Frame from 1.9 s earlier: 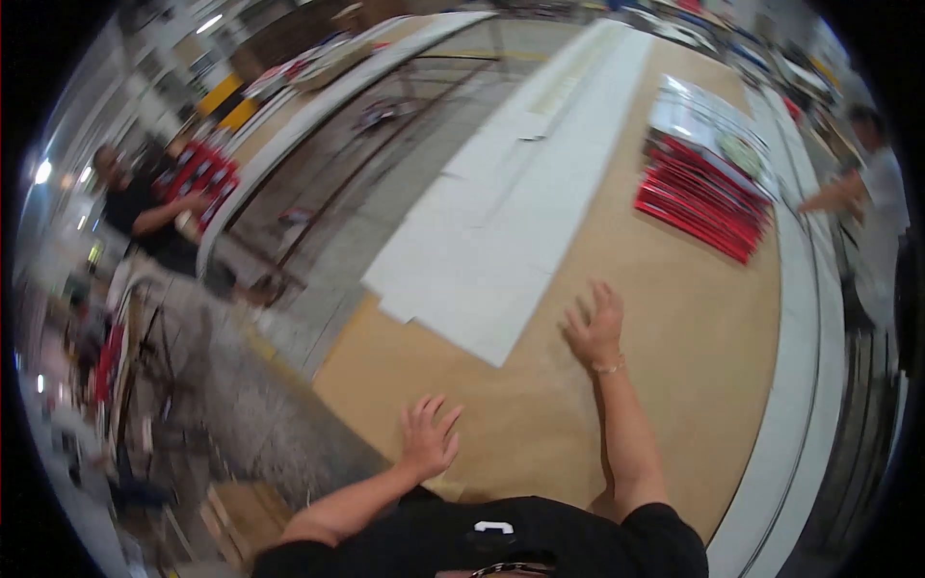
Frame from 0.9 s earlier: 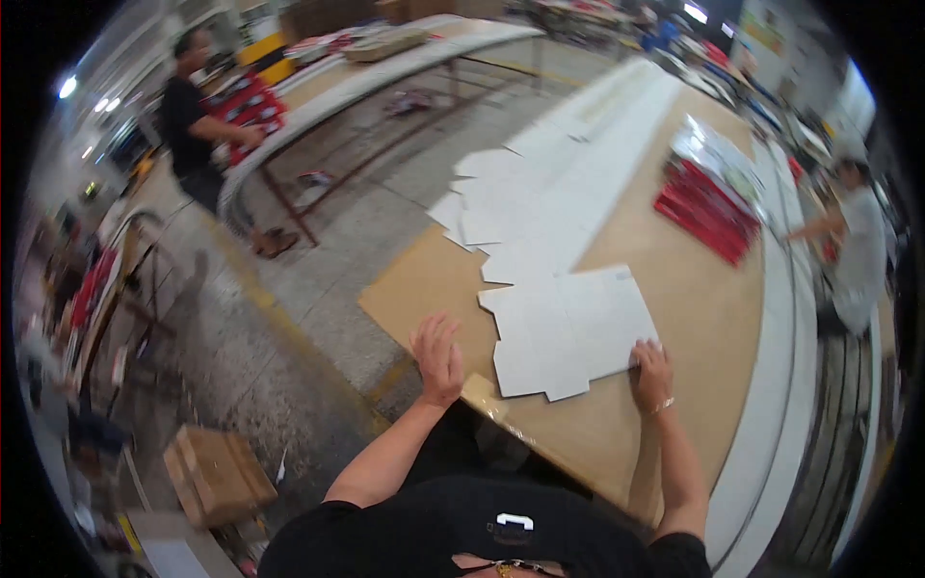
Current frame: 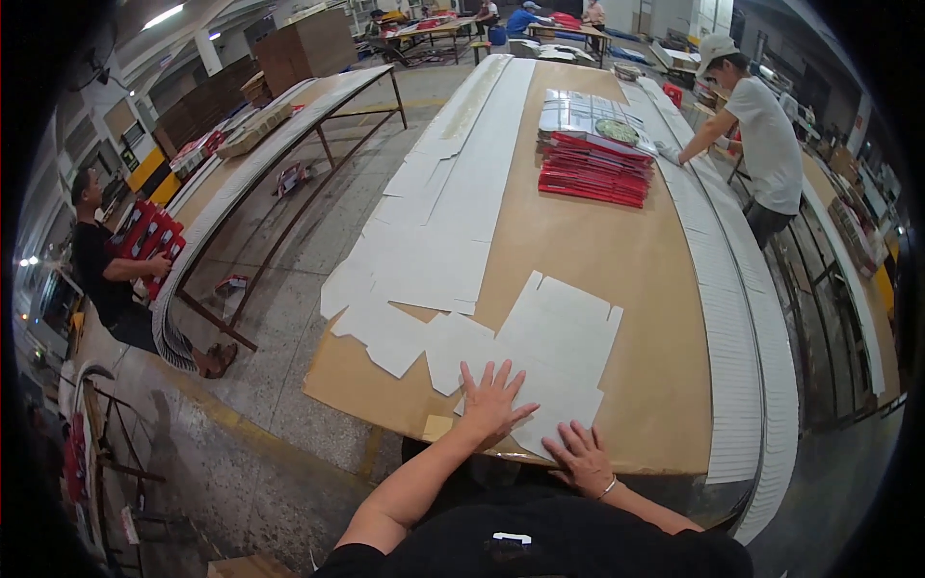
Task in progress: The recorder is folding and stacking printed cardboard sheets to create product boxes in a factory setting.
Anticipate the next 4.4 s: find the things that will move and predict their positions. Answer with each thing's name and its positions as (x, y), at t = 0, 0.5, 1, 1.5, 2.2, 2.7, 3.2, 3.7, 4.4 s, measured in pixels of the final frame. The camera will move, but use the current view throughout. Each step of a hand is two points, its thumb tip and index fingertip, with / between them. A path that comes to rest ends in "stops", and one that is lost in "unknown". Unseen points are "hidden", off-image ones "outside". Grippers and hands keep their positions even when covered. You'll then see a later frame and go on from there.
red and white printed cardboard box blank: (499, 357) (516, 403) (533, 406) (544, 418) (561, 422) (515, 390) (543, 392) (559, 397) (550, 387)
left hand: (533, 407)/(522, 372) (510, 460)/(531, 432) (538, 451)/(544, 434) (518, 448)/(532, 421) (546, 479)/(579, 438) (453, 475)/(447, 428) (470, 445)/(462, 438) (470, 419)/(452, 410) (434, 400)/(413, 378)
right hand: (551, 478)/(543, 445) (613, 477)/(614, 451) (574, 435)/(576, 415) (559, 451)/(556, 437) (589, 453)/(582, 462) (518, 438)/(518, 408) (547, 448)/(539, 419) (546, 449)/(539, 426) (552, 456)/(541, 429)

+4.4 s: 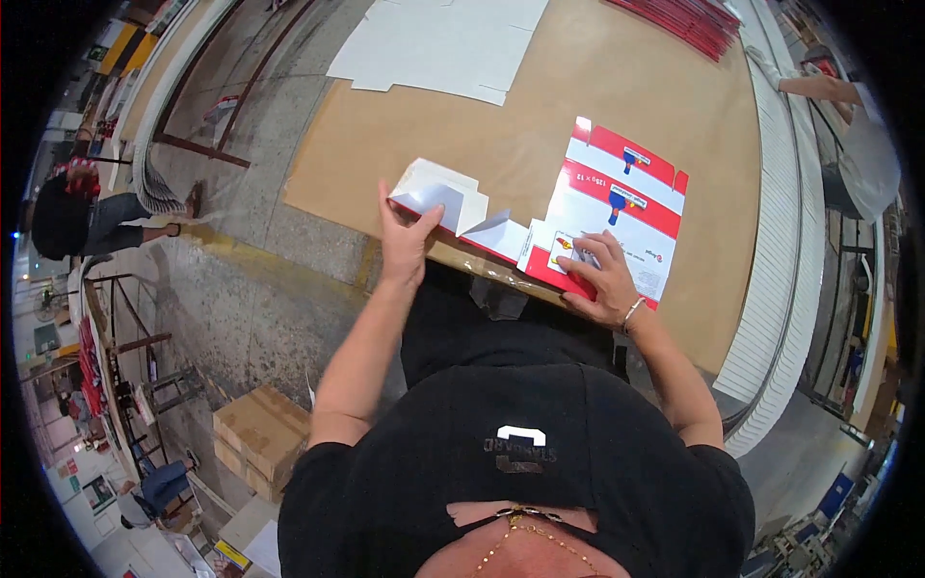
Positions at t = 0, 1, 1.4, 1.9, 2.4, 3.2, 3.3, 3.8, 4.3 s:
red and white printed cardboard box blank: (590, 214) (600, 221) (614, 203) (642, 84) (655, 26) stops
left hand: (440, 204)/(415, 176) (508, 250)/(528, 216) (521, 211)/(521, 173) (453, 202)/(450, 167) (449, 217)/(448, 182) (475, 191)/(471, 159) (472, 186)/(468, 155) (457, 178)/(455, 148) (438, 155)/(438, 148)
right hand: (570, 296)/(564, 261) (549, 290)/(537, 261) (564, 283)/(556, 254) (689, 131)/(691, 122) (623, 26)/(642, 33) (592, 104)/(599, 86) (558, 146)/(559, 125) (535, 158)/(531, 144) (551, 154)/(545, 144)

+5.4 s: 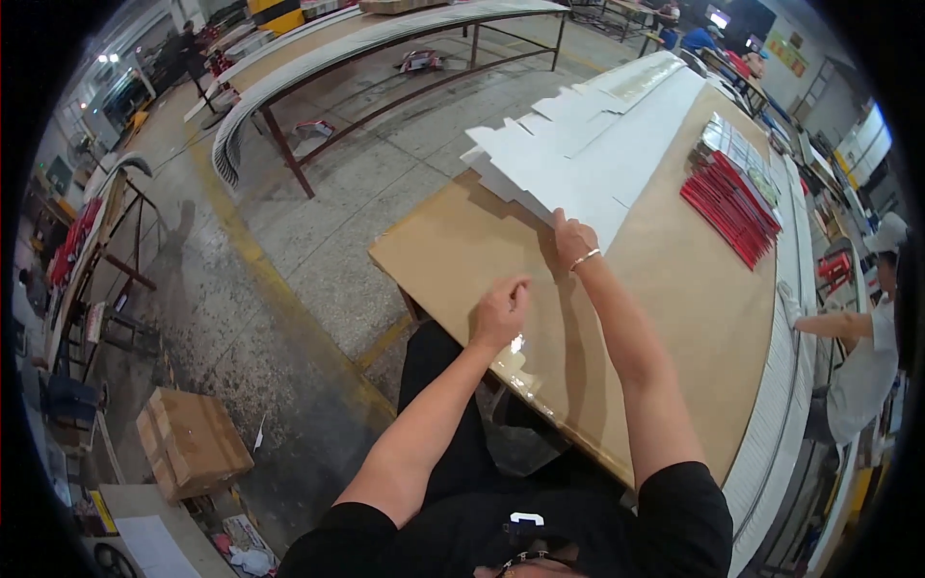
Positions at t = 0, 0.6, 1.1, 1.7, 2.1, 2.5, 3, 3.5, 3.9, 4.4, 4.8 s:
red and white printed cardboard box blank: (549, 176) (609, 360) (601, 396) (605, 397) (601, 413) (623, 417) (609, 392) (642, 388) (629, 391) (626, 390) (637, 392)
left hand: (528, 295)/(533, 288) (571, 405)/(578, 361) (565, 426)/(576, 406) (543, 398)/(571, 382) (551, 464)/(601, 442) (563, 483)/(596, 449) (481, 432)/(517, 376) (546, 382)/(535, 362) (519, 372)/(512, 358) (468, 352)/(484, 326) (507, 359)/(520, 328)
right hand: (564, 231)/(560, 212) (631, 473)/(635, 440) (648, 477)/(670, 459) (594, 459)/(607, 432) (588, 482)/(579, 493) (624, 464)/(640, 451) (554, 439)/(571, 397) (602, 456)/(608, 430) (572, 452)/(585, 418) (580, 459)/(588, 422) (588, 455)/(585, 426)

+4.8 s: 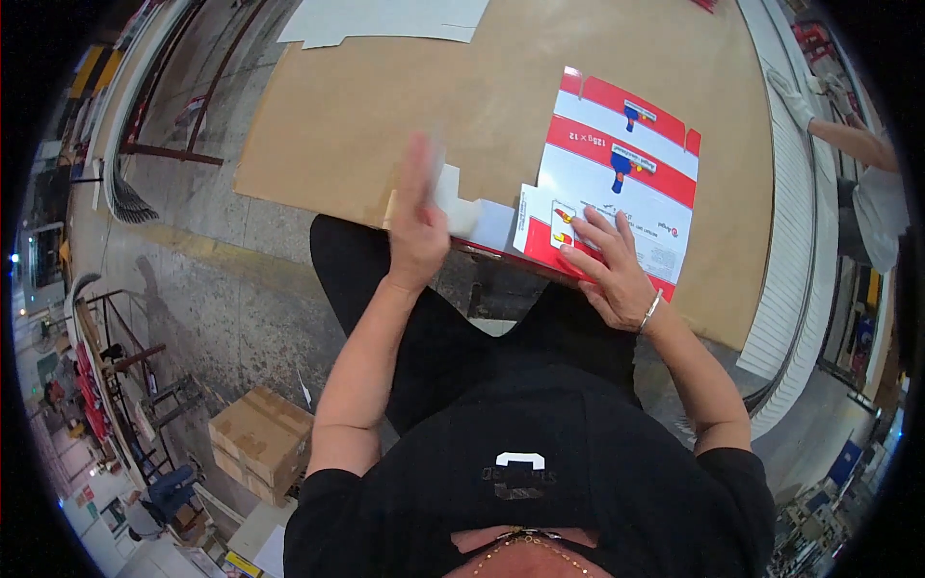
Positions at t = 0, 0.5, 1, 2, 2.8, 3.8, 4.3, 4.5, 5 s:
red and white printed cardboard box blank: (600, 191) (595, 197) (597, 192) outside outside outside outside outside outside
left hand: (428, 208)/(422, 166) (490, 247)/(504, 200) (517, 220)/(522, 171) (450, 132)/(446, 94) (448, 142)/(449, 101) (619, 11)/outside outside outside outside
right hand: (580, 283)/(555, 251) (562, 294)/(538, 261) (558, 283)/(546, 237) (672, 1)/(679, 6) outside outside outside outside outside

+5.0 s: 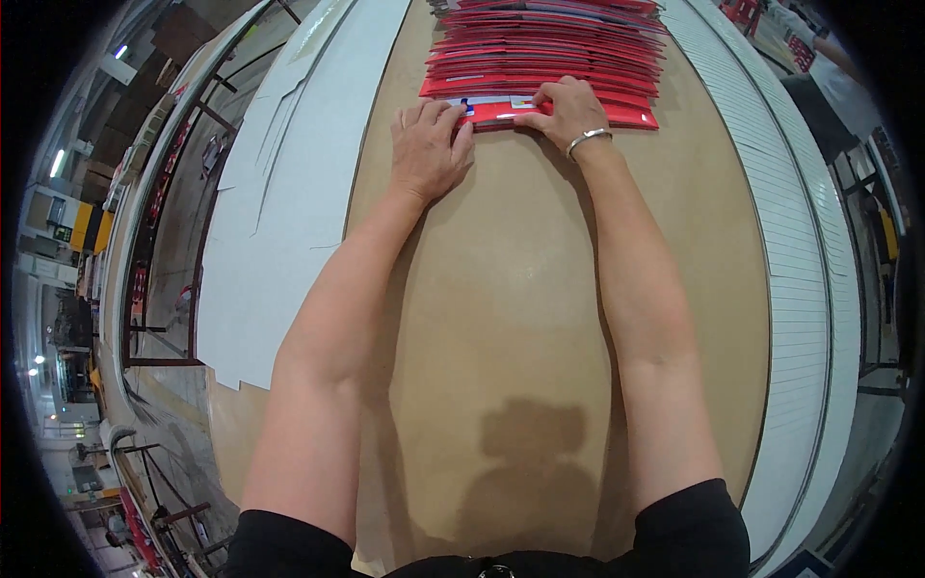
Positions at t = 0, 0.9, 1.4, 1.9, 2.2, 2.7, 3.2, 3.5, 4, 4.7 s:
red and white printed cardboard box blank: (542, 110) (531, 90) (536, 82) (536, 82) (536, 82) (536, 82) (536, 82) hidden hidden hidden
red and white printed cardboard box blank: (263, 303) (263, 303) (263, 303) (263, 303) (263, 303) (264, 318) (282, 334) (408, 477) (457, 515) (457, 516)
left hand: (470, 129)/(461, 106) (468, 133)/(458, 102) (469, 133)/(463, 103) (465, 139)/(460, 113) (492, 402)/(489, 342) (407, 494)/(396, 467) (330, 498)/(315, 483) (359, 525)/(337, 493) (478, 556)/(485, 543) (465, 535)/(483, 516)
right hand: (514, 124)/(539, 98) (514, 90)/(543, 60) (507, 71)/(509, 30) (491, 130)/(525, 95) (513, 129)/(532, 100) (296, 364)/(261, 321) (381, 393)/(360, 377) (600, 467)/(573, 452) (604, 572)/(607, 555) (531, 563)/(524, 559)

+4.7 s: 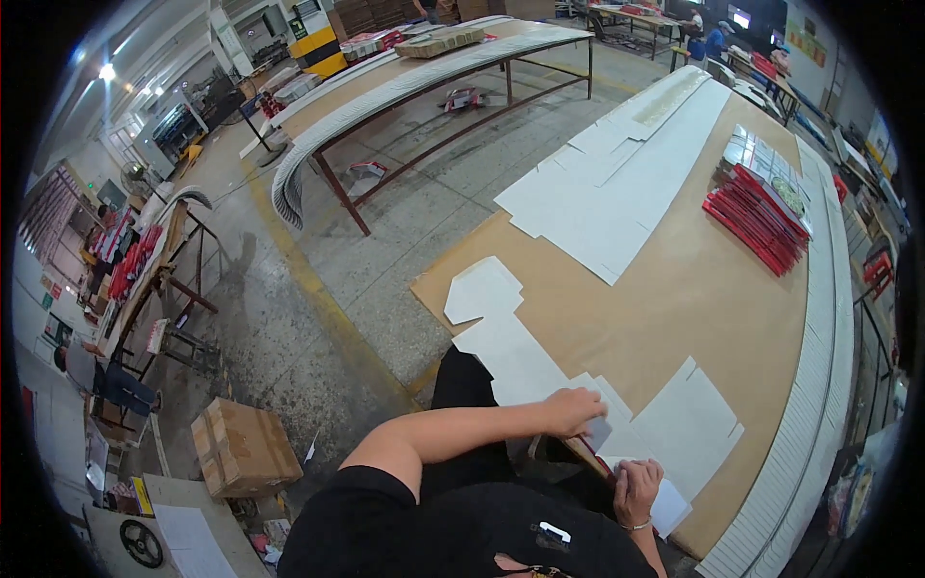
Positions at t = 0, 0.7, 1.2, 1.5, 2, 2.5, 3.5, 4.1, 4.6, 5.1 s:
red and white printed cardboard box blank: (600, 412) (614, 437) (611, 387) (625, 402) (641, 398) (643, 408) (650, 410) (650, 408) (689, 370) (709, 273)
left hand: (576, 441)/(601, 430) (615, 487)/(634, 467) (561, 462)/(558, 438) (527, 434)/(552, 393) (555, 405)/(559, 389) (553, 412)/(547, 392) (563, 412)/(592, 392) (573, 414)/(599, 392) (584, 352)/(589, 325) (540, 344)/(547, 320)
right hand: (623, 473)/(624, 465) (641, 480)/(622, 485) (609, 454)/(619, 428) (582, 452)/(592, 417) (613, 464)/(620, 441) (598, 458)/(609, 431) (595, 458)/(590, 431) (592, 451)/(601, 420) (684, 427)/(698, 409) (732, 308)/(736, 300)

